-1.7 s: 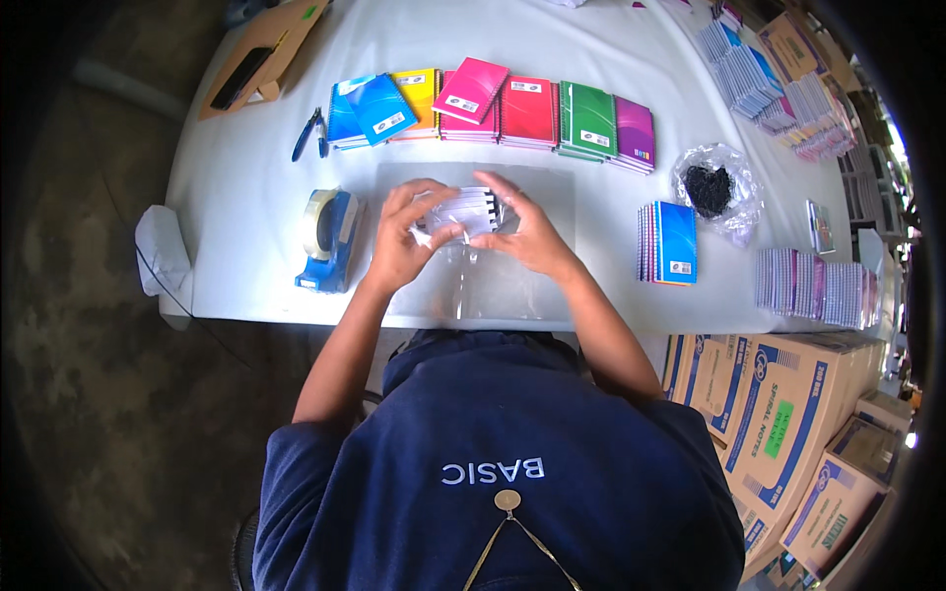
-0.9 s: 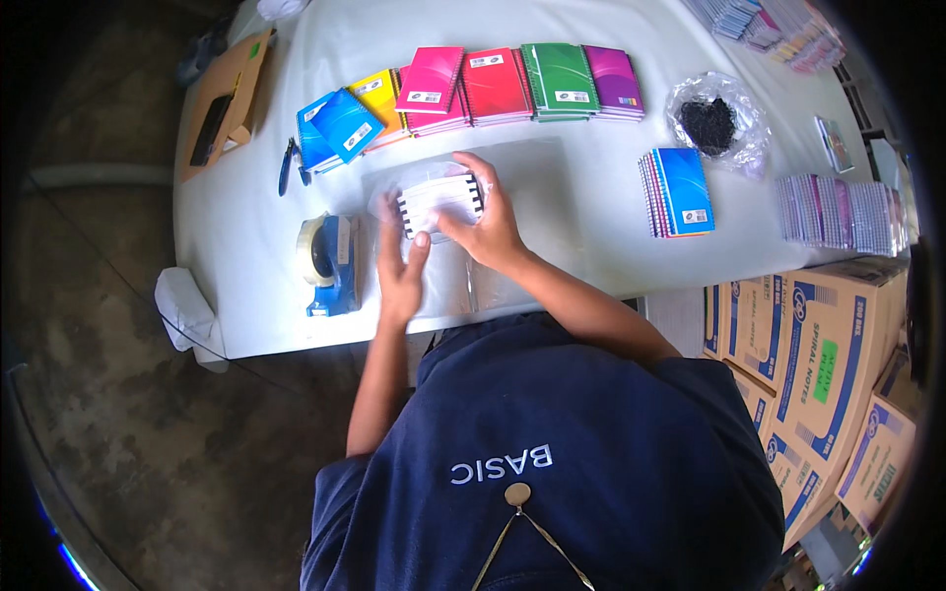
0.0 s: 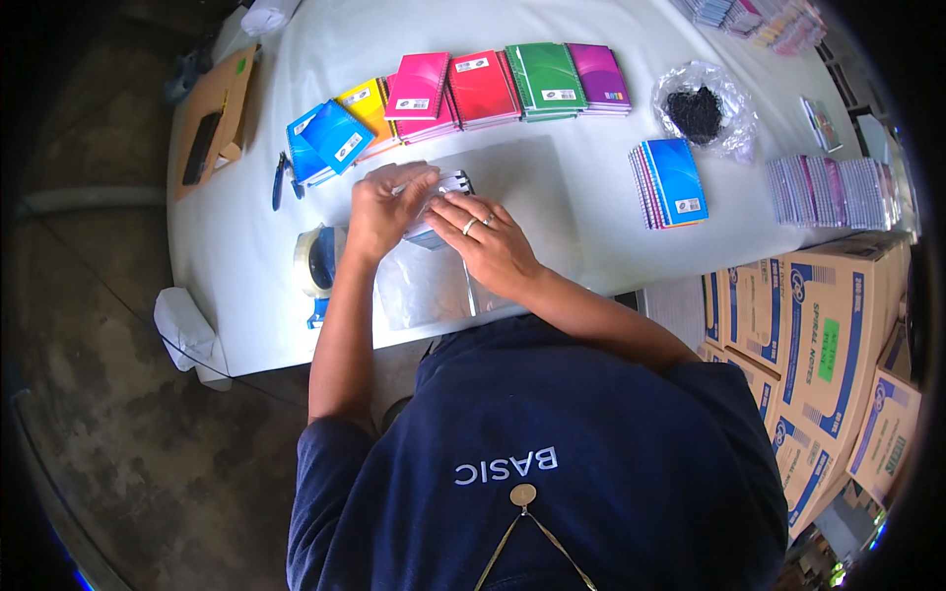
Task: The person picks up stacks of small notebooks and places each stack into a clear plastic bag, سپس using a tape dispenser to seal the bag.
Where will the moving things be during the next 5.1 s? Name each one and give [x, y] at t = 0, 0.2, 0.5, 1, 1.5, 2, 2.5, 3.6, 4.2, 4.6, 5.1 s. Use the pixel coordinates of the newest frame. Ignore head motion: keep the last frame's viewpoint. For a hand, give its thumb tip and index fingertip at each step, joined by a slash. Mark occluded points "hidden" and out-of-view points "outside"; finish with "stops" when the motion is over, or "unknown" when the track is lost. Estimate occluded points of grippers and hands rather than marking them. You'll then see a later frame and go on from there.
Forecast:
plastic-wrapped notebook stack: [438, 204] [444, 206] [421, 205] [431, 208] [432, 207] [430, 218] [554, 231] hidden hidden hidden hidden
notebook stack with blue cover: [670, 183] [670, 183] [670, 183] [670, 183] [670, 183] [670, 183] [670, 183] [649, 192] [499, 244] [454, 223] [461, 230]
blue tape dispenser: [319, 273] [319, 273] [319, 273] [317, 238] stops
left hand: [436, 185]/[420, 159] [439, 196]/[438, 185] [429, 250]/[436, 223] [338, 274]/[313, 271] [305, 293]/[311, 298] [441, 231]/[454, 263] [540, 269]/[538, 207] [634, 198]/[608, 173] [499, 274]/[473, 231] [466, 234]/[444, 257] [442, 233]/[418, 199]
right hand: [458, 238]/[437, 217] [452, 237]/[436, 216] [456, 219]/[448, 181] [459, 218]/[449, 197] [458, 219]/[448, 195] [462, 232]/[430, 207] [574, 246]/[575, 163] [647, 206]/[648, 189] [495, 274]/[501, 226] [465, 210]/[496, 234] [501, 212]/[511, 186]

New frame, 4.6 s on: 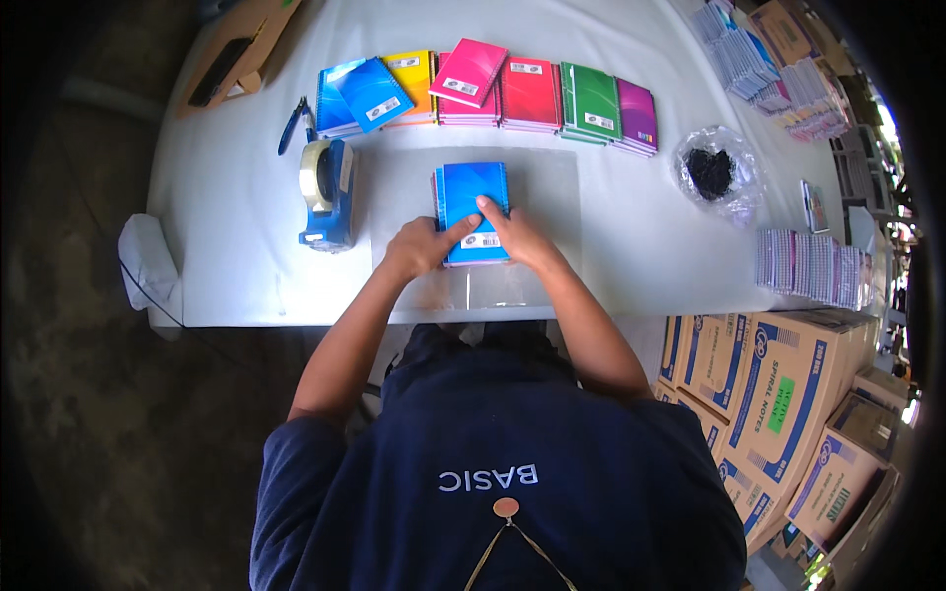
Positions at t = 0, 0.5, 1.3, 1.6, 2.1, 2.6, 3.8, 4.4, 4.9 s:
left hand: [475, 227]/[442, 245] [451, 220]/[433, 180] [424, 216]/[401, 210] [419, 220]/[415, 226] [421, 224]/[410, 232] [417, 223]/[410, 231] [415, 216]/[366, 200] [427, 217]/[418, 226] [485, 231]/[475, 223]
right hand: [479, 203]/[499, 234] [514, 213]/[526, 191] [551, 222]/[558, 206] [563, 211]/[578, 198] [566, 216]/[566, 228] [568, 214]/[573, 208] [505, 227]/[505, 238] [547, 232]/[539, 234] [495, 241]/[500, 242]

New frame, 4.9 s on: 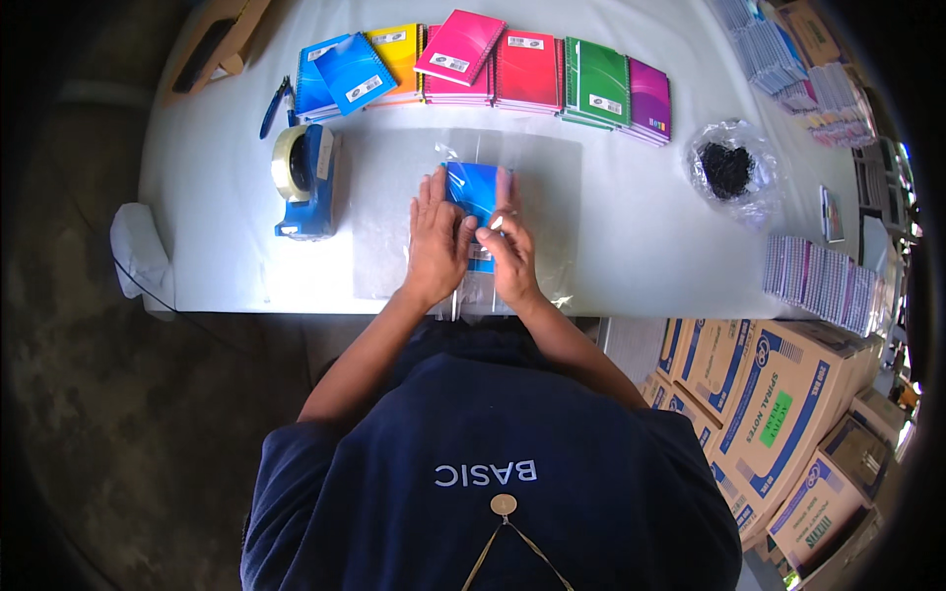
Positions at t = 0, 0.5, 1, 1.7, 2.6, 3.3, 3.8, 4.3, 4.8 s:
notebook stack with blue cover: [471, 216] [471, 214] [472, 213] [465, 214] [474, 214] [471, 189] [472, 186] [478, 189] [471, 194]
clear plastic wrapper: [471, 226] [473, 223] [472, 222] [471, 223] [476, 221] [475, 188] [472, 177] [477, 187] [471, 198]
left hand: [472, 221]/[463, 212] [452, 170]/[434, 124] [453, 210]/[448, 167] [293, 220]/[281, 212] [431, 215]/[399, 192] [447, 197]/[426, 160] [504, 242]/[472, 174] [479, 172]/[478, 158] [297, 200]/[284, 189]
right hand: [483, 233]/[489, 234] [460, 228]/[472, 226] [459, 226]/[467, 228] [460, 239]/[467, 243] [465, 237]/[460, 163] [478, 191]/[499, 155] [481, 198]/[510, 157] [478, 214]/[470, 184] [479, 216]/[482, 186]

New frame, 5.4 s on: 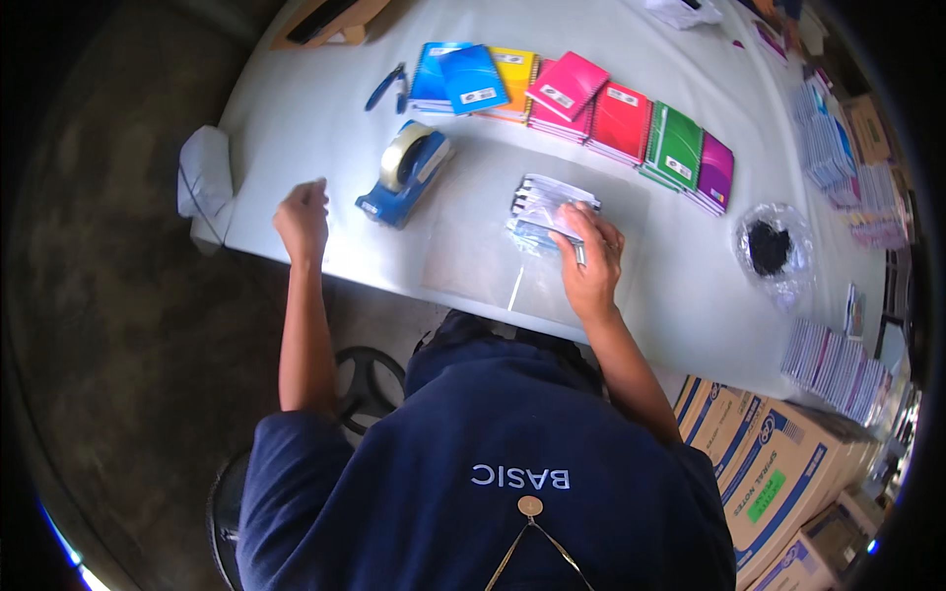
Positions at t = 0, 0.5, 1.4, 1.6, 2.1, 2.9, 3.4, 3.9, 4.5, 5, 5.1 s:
notebook stack with blue cover: [553, 211] [540, 214] [554, 191] [542, 188] [561, 190] [561, 189] [556, 189] [555, 195] [551, 204] [546, 194] [606, 207]
clear plastic wrapper: [553, 216] [539, 217] [556, 195] [545, 190] [561, 190] [563, 190] [557, 189] [555, 195] [552, 204] [548, 194] [608, 208]
left hand: [334, 184]/[341, 193] [534, 236]/[519, 266] [482, 149]/[476, 115] [518, 208]/[503, 130] [550, 205]/[533, 163] [567, 180]/[565, 169] [486, 201]/[493, 177] [347, 229]/[358, 240] [554, 218]/[542, 253] [413, 166]/[402, 147] [381, 158]/[364, 144]
right hand: [554, 234]/[564, 211] [549, 241]/[545, 207] [588, 211]/[618, 149] [536, 233]/[590, 170] [567, 182]/[582, 159] [548, 222]/[548, 195] [556, 215]/[581, 181] [561, 218]/[578, 193] [558, 228]/[566, 189] [552, 203]/[559, 154] [619, 227]/[640, 182]

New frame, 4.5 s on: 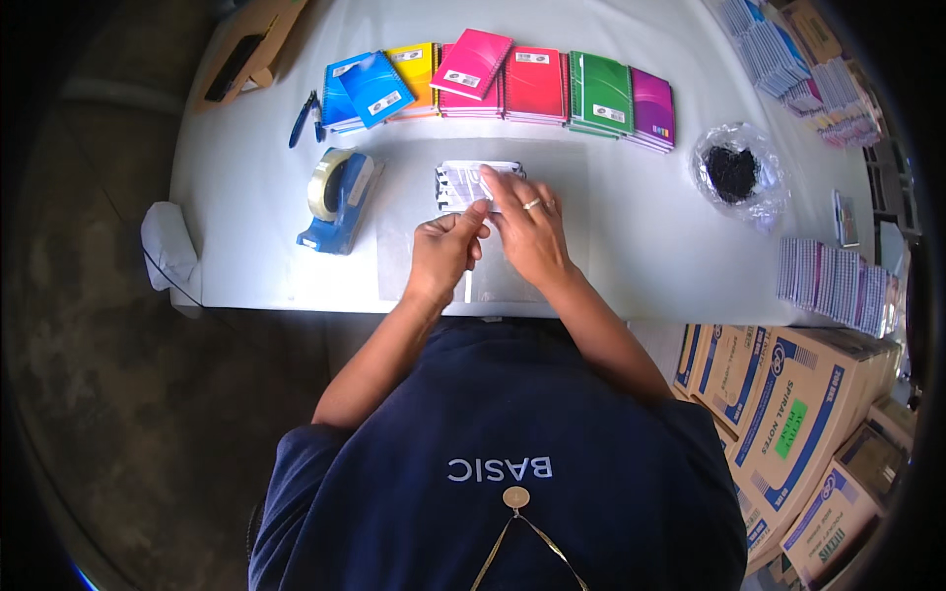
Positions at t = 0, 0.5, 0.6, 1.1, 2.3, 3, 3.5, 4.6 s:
notebook stack with blue cover: [477, 189] [470, 181] [533, 178] [860, 291] hidden hidden hidden hidden
clear plastic wrapper: [477, 189] [472, 181] [535, 178] [860, 291] hidden hidden hidden hidden
bunch of assorted spiral notebooks: hidden hidden hidden hidden [680, 155] [652, 178] [635, 178] [611, 171]
green spiral notebooks: [603, 92] [603, 92] [603, 92] [603, 92] [603, 92] [611, 50] [639, 174] [588, 155]
pink spiral notebook: [471, 64] [471, 64] [471, 64] [471, 64] [471, 64] [471, 64] [471, 64] [606, 177]
red spiral notebook: hidden hidden hidden hidden [596, 51] [596, 51] [596, 51] [544, 74]
left hand: [484, 202]/[483, 241] [349, 185]/[335, 169] [318, 185]/[301, 175] [348, 180]/[329, 170] [664, 151]/[654, 122] [579, 58]/[573, 60] [572, 144]/[591, 98] [529, 116]/[544, 93]
right hand: [494, 211]/[487, 171] [482, 188]/[475, 137] [556, 195]/[567, 141] [854, 311]/[878, 314] [699, 175]/[708, 152] [670, 181]/[657, 167] [655, 177]/[634, 167] [628, 172]/[611, 157]

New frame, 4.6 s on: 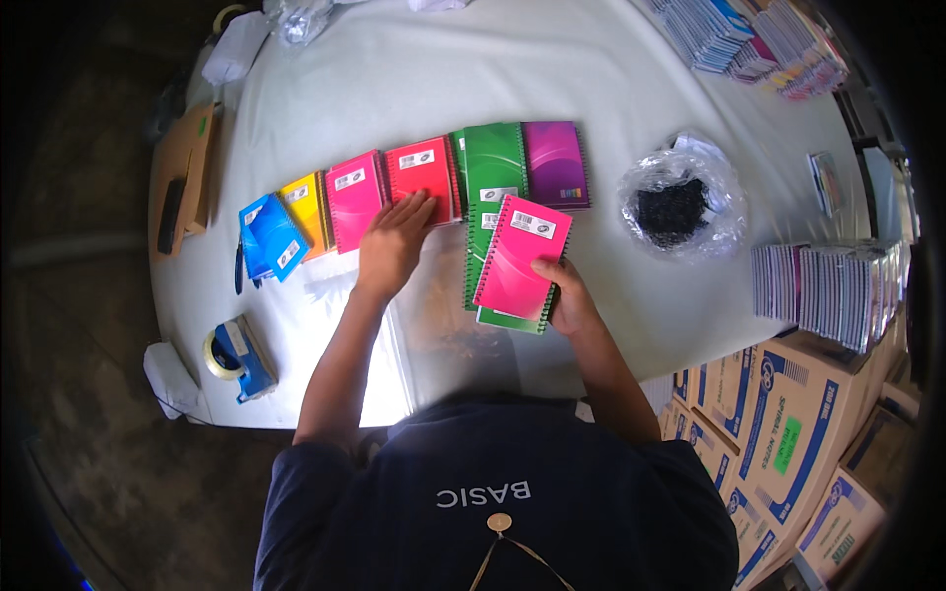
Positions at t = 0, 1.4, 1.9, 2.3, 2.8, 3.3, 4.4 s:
bunch of assorted spiral notebooks: [519, 262] [514, 270] [499, 273] [475, 267] [459, 288] [461, 281] [452, 283]
green spiral notebooks: [485, 259] [477, 274] [456, 277] [435, 275] hidden hidden hidden
pink spiral notebook: [523, 257] [490, 250] [471, 254] hidden hidden hidden hidden
red spiral notebook: [420, 179] [518, 269] [500, 272] [477, 266] hidden hidden hidden
yellow spiral notebook: [305, 211] [305, 211] [299, 210] [366, 220] [462, 305] [465, 280] [460, 294]
left hand: [423, 225]/[430, 196] [293, 260]/[283, 240] [313, 260]/[294, 225] [369, 290]/[361, 267] [458, 322]/[435, 268] [355, 252]/[312, 211] [269, 258]/[256, 245]
right hand: [535, 261]/[520, 241] [529, 262]/[511, 245] [509, 266]/[497, 245] [502, 256]/[478, 242] [458, 329]/[472, 259] [460, 270]/[454, 256] [464, 273]/[447, 266]

